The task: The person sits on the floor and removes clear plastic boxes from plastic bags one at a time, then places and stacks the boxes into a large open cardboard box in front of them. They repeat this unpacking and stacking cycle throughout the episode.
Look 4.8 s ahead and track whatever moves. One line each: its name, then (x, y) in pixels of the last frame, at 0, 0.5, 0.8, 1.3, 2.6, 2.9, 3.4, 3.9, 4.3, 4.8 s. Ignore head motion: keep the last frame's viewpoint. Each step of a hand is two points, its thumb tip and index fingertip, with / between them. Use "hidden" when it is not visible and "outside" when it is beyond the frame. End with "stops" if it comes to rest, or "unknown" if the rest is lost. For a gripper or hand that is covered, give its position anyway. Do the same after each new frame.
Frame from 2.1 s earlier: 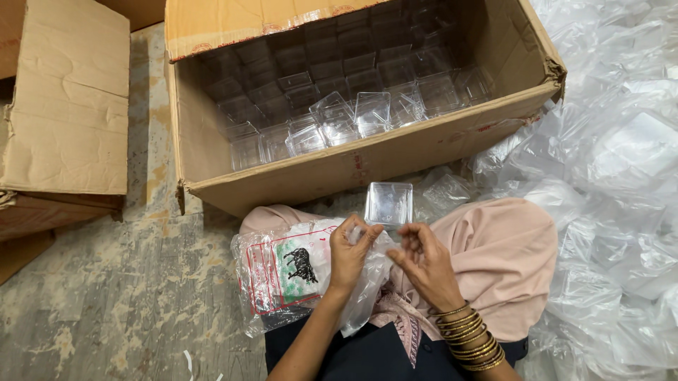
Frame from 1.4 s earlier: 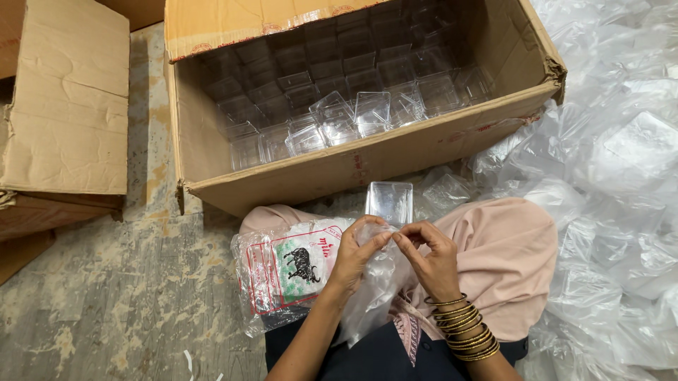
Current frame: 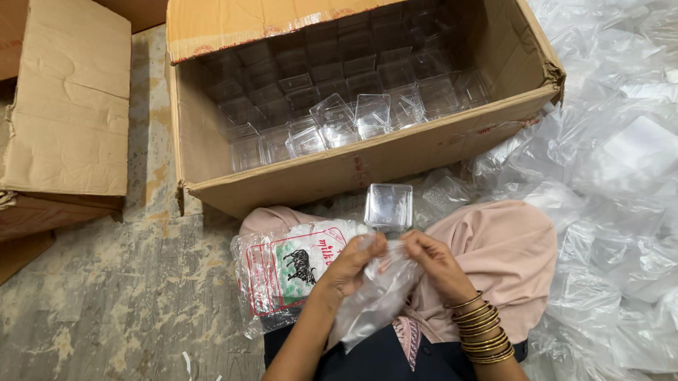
bunch of thin clear bags: (366, 296) (330, 228) (324, 224) (352, 242) (386, 252) (387, 263) (385, 262) (387, 265) (387, 267) (375, 274)
thin clear plastic bag: (387, 280) (389, 235) (382, 232) (373, 234) hidden hidden hidden hidden hidden hidden
left hand: (383, 243)/(387, 248) (390, 211)/(390, 190) (390, 199)/(382, 177) (365, 193)/(368, 194) (377, 234)/(390, 205) (382, 225)/(386, 205) (387, 219)/(388, 218) (384, 220)/(391, 216) (387, 223)/(391, 218) (380, 231)/(383, 240)
right hand: (411, 246)/(407, 253) (418, 225)/(416, 205) (412, 214)/(409, 203) (401, 211)/(394, 189) (490, 186)/(503, 158) (404, 221)/(404, 217) (406, 220)/(403, 216) (400, 226)/(403, 222) (403, 223)/(405, 223) (418, 232)/(406, 230)

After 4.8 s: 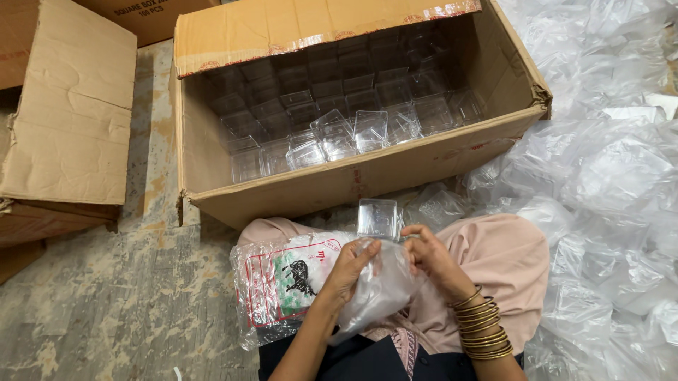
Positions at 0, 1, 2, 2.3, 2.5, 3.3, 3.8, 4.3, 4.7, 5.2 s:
bunch of thin clear bags: (373, 286) (325, 260) (331, 286) (342, 289) (340, 292) (352, 279) (359, 281) (370, 283) (363, 281) (360, 284)
clear square plastic box: (378, 218) (378, 217) (358, 242) (359, 255) (362, 256) (413, 231) hidden hidden hidden hidden
thin clear plastic bag: (387, 275) (378, 268) (358, 280) (357, 289) (355, 289) (415, 232) hidden hidden hidden hidden
left hand: (378, 243)/(381, 252) (376, 236)/(378, 223) (347, 227)/(349, 227) (353, 237)/(360, 240) (358, 244)/(365, 243) (356, 259)/(362, 249) (362, 238)/(368, 224) (373, 235)/(374, 232) (373, 235)/(373, 241) (372, 239)/(374, 242)
right hand: (415, 245)/(403, 242) (405, 248)/(409, 228) (378, 254)/(372, 228) (380, 249)/(375, 236) (378, 253)/(373, 237) (466, 216)/(461, 222) (502, 187)/(535, 168) (387, 240)/(387, 237) stops

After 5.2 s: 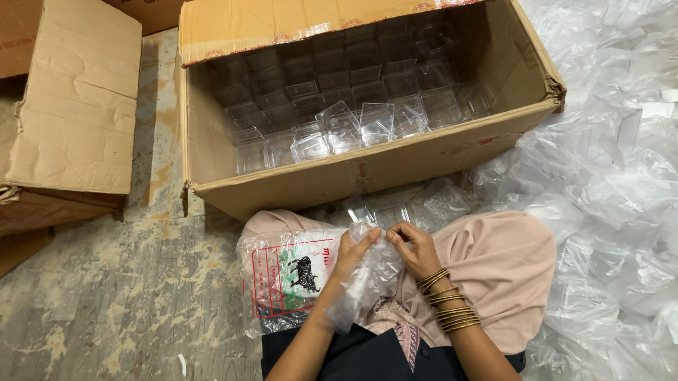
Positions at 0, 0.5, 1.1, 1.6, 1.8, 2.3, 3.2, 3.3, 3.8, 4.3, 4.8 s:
bunch of thin clear bags: (363, 277) (356, 281) (349, 286) (339, 282) (330, 279) (315, 241) (335, 235) (339, 241) (330, 243) (326, 246) hidden
clear square plastic box: (363, 212) (363, 212) (363, 212) (363, 212) (363, 212) (352, 219) (383, 211) (381, 212) (381, 219) (381, 226) (386, 239)
thin clear plastic bag: hidden hidden (373, 264) (370, 257) (364, 251) (342, 240) (376, 235) (373, 237) (375, 241) (376, 245) (380, 252)
left hand: (376, 234)/(377, 236) (372, 243)/(369, 242) (371, 243)/(364, 243) (363, 236)/(370, 237) (357, 238)/(361, 234) (346, 212)/(337, 201) (372, 216)/(376, 220) (375, 208)/(378, 214) (372, 205)/(376, 206) (373, 224)/(373, 207) unknown
right hand: (392, 234)/(392, 235) (389, 237)/(388, 243) (391, 224)/(386, 226) (389, 218)/(384, 199) (382, 225)/(376, 205) (364, 229)/(366, 214) (399, 221)/(398, 187) (401, 219)/(397, 189) (401, 219)/(393, 203) (398, 215)/(391, 207) (396, 220)/(388, 207)

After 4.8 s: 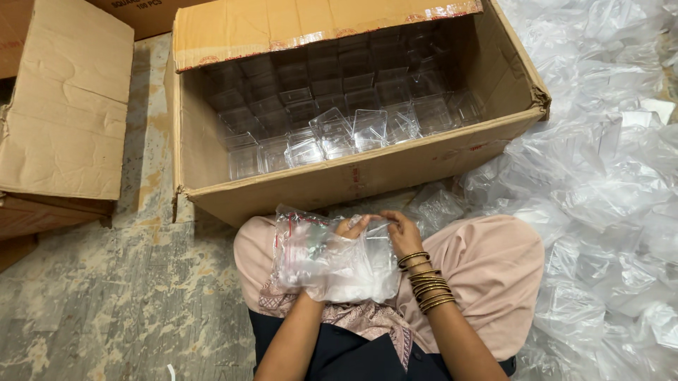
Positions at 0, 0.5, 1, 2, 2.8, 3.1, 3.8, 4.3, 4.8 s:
bunch of thin clear bags: hidden hidden hidden (315, 252) (336, 256) (347, 252) (307, 255) (229, 316) (261, 313)
clear square plastic box: (379, 243) (392, 219) (384, 222) (444, 214) hidden hidden hidden hidden hidden
clear square plastic box: (399, 225) (399, 225) (399, 225) (399, 225) (399, 225) (399, 225) (391, 215) (286, 248) (285, 263)
thin clear plastic bag: (373, 257) (387, 232) (380, 234) (449, 214) hidden hidden hidden hidden hidden
right hand: (389, 225)/(381, 212) (409, 207)/(411, 190) (394, 213)/(392, 192) (491, 194)/(489, 202) (541, 178)/(592, 161) (428, 216)/(439, 194) (387, 236)/(398, 208) (311, 288)/(310, 248) (305, 264)/(297, 244)

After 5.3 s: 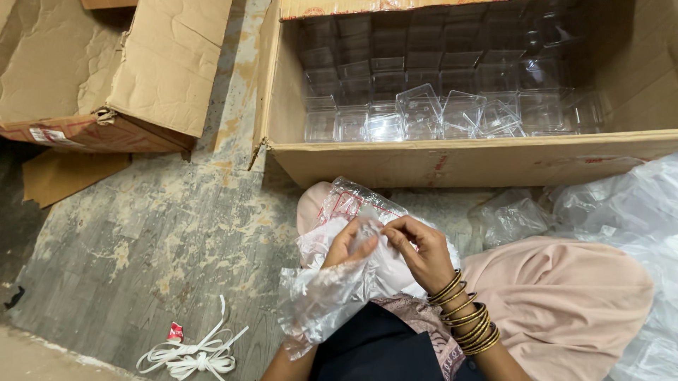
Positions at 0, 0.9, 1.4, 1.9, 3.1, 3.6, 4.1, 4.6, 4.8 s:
printed milk bag packet: (381, 231) (381, 231) (381, 231) (381, 231) (381, 231) (381, 231) (381, 231) (308, 266) (316, 266)
bunch of thin clear bags: (328, 284) (336, 292) (296, 290) (275, 264) (309, 279) (321, 244) (304, 284) (369, 221) (384, 202)
clear square plastic box: (366, 224) (366, 224) (366, 224) (346, 236) (349, 296) outside hidden hidden hidden
thin clear plastic bag: hidden (373, 281) (372, 269) (337, 294) (341, 292) outside hidden hidden hidden
left hand: (375, 242)/(379, 229) (374, 238)/(378, 235) (354, 265)/(355, 257) (328, 233)/(320, 217) (349, 245)/(355, 248) (345, 234)/(339, 236) (333, 248)/(341, 240) (399, 197)/(412, 202) (419, 185)/(426, 192)
right hand: (386, 234)/(385, 229) (394, 238)/(392, 238) (404, 244)/(400, 237) (371, 232)/(366, 223) (368, 263)/(363, 247) outside (426, 242)/(453, 208) (351, 253)/(349, 227) (374, 271)/(369, 234)

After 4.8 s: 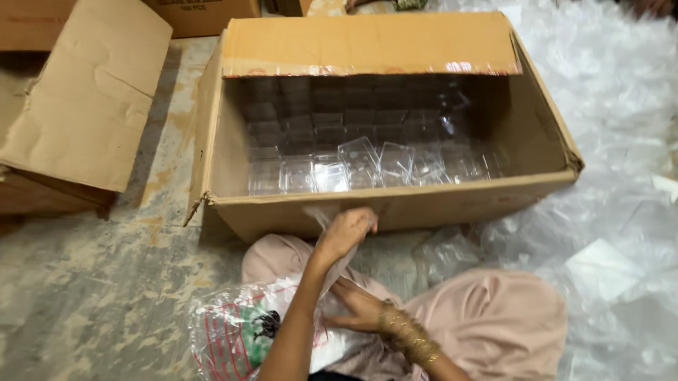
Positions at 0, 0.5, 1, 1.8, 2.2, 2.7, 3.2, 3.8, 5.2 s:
printed milk bag packet: (267, 328) (300, 325) stops
bunch of thin clear bags: (334, 249) (350, 262) (352, 272) (354, 267) (354, 268) (349, 266) (350, 270) stops
clear square plastic box: (359, 161) (359, 161) (335, 169) stops
clear square plastic box: (396, 163) (396, 163) (396, 163) (396, 163) (340, 134) (332, 134) (359, 138) stops
left hand: (366, 229)/(373, 236) (396, 243)/(396, 245) (408, 253)/(407, 248) (408, 247)/(406, 244) (408, 245)/(407, 243) (403, 235)/(409, 239) (385, 234)/(413, 217) (372, 221)/(409, 213) (382, 230)/(405, 212)
right hand: (329, 324)/(321, 283) (356, 165)/(352, 152) (345, 195)/(338, 162) (352, 193)/(346, 169) (338, 158)/(341, 132) (336, 160)/(341, 137) (400, 268)/(423, 263) (426, 246)/(429, 242) (390, 263)/(425, 218)

